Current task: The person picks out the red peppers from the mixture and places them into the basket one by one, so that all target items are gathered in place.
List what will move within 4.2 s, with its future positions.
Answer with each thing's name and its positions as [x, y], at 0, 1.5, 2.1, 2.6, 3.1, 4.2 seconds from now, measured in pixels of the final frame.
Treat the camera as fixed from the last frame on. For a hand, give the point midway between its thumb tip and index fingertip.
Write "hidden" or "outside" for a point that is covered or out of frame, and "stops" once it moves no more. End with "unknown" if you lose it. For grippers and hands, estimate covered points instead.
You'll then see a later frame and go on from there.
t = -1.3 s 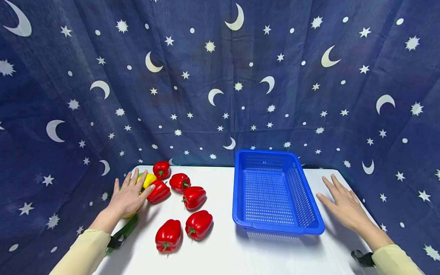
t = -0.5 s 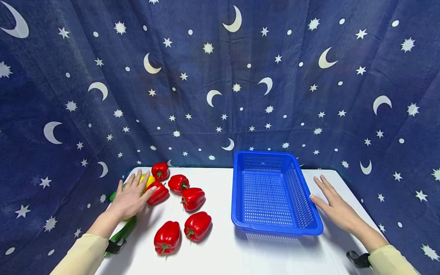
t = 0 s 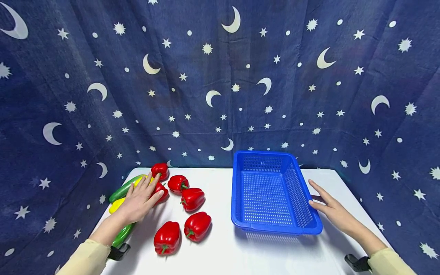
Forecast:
right hand: [312, 191] [311, 201] [314, 209] [314, 209] [315, 211] [317, 213]

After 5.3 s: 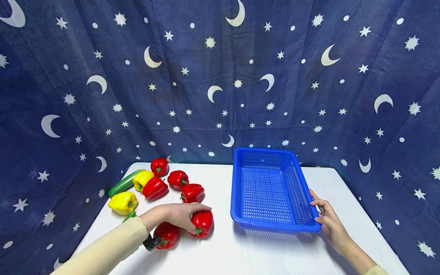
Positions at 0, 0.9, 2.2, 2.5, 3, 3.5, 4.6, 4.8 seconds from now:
red bell pepper: [201, 223] [203, 208] [266, 158] [275, 158] [278, 161] [278, 170] [278, 174] [278, 175]
left hand: [203, 224] [206, 208] [269, 156] [278, 155] [280, 158] [280, 166] [276, 173] [277, 173]

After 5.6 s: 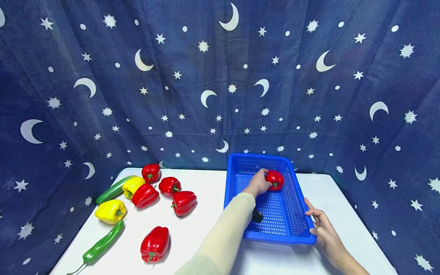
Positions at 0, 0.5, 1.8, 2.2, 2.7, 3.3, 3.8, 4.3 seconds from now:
left hand: [271, 178] [272, 178] [288, 171] [270, 175] [231, 175] [182, 199] [157, 226] [149, 241]

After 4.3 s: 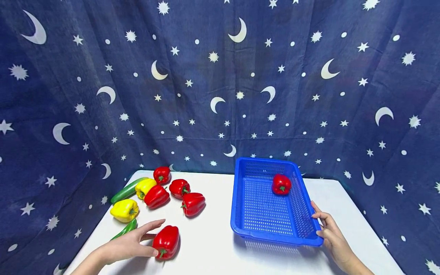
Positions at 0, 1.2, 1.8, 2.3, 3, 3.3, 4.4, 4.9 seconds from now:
red bell pepper: [166, 243] [168, 242] [168, 241] [168, 241] [175, 220] [185, 208] [228, 192] [244, 187]
left hand: [161, 237] [166, 241] [167, 241] [167, 241] [172, 219] [183, 207] [230, 190] [246, 185]

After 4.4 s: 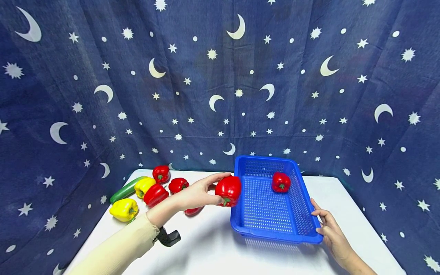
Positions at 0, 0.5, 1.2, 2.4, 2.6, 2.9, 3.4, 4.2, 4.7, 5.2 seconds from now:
red bell pepper: [228, 191] [245, 186] [258, 180] [273, 177] [272, 176] [267, 175] [265, 177] [263, 182] stops
left hand: [229, 188] [246, 183] [260, 178] [276, 173] [274, 172] [269, 172] [267, 174] [263, 180] stops

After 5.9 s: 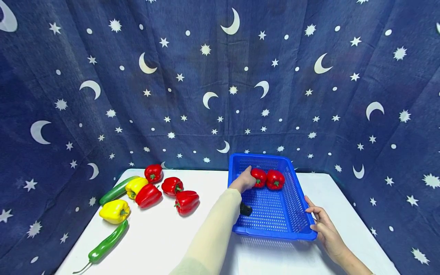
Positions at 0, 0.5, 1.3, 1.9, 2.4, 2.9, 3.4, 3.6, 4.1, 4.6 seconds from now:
left hand: [254, 175] [257, 169] [271, 162] [260, 168] [242, 174] [214, 179] [188, 188] [184, 193] [185, 196] [187, 200]

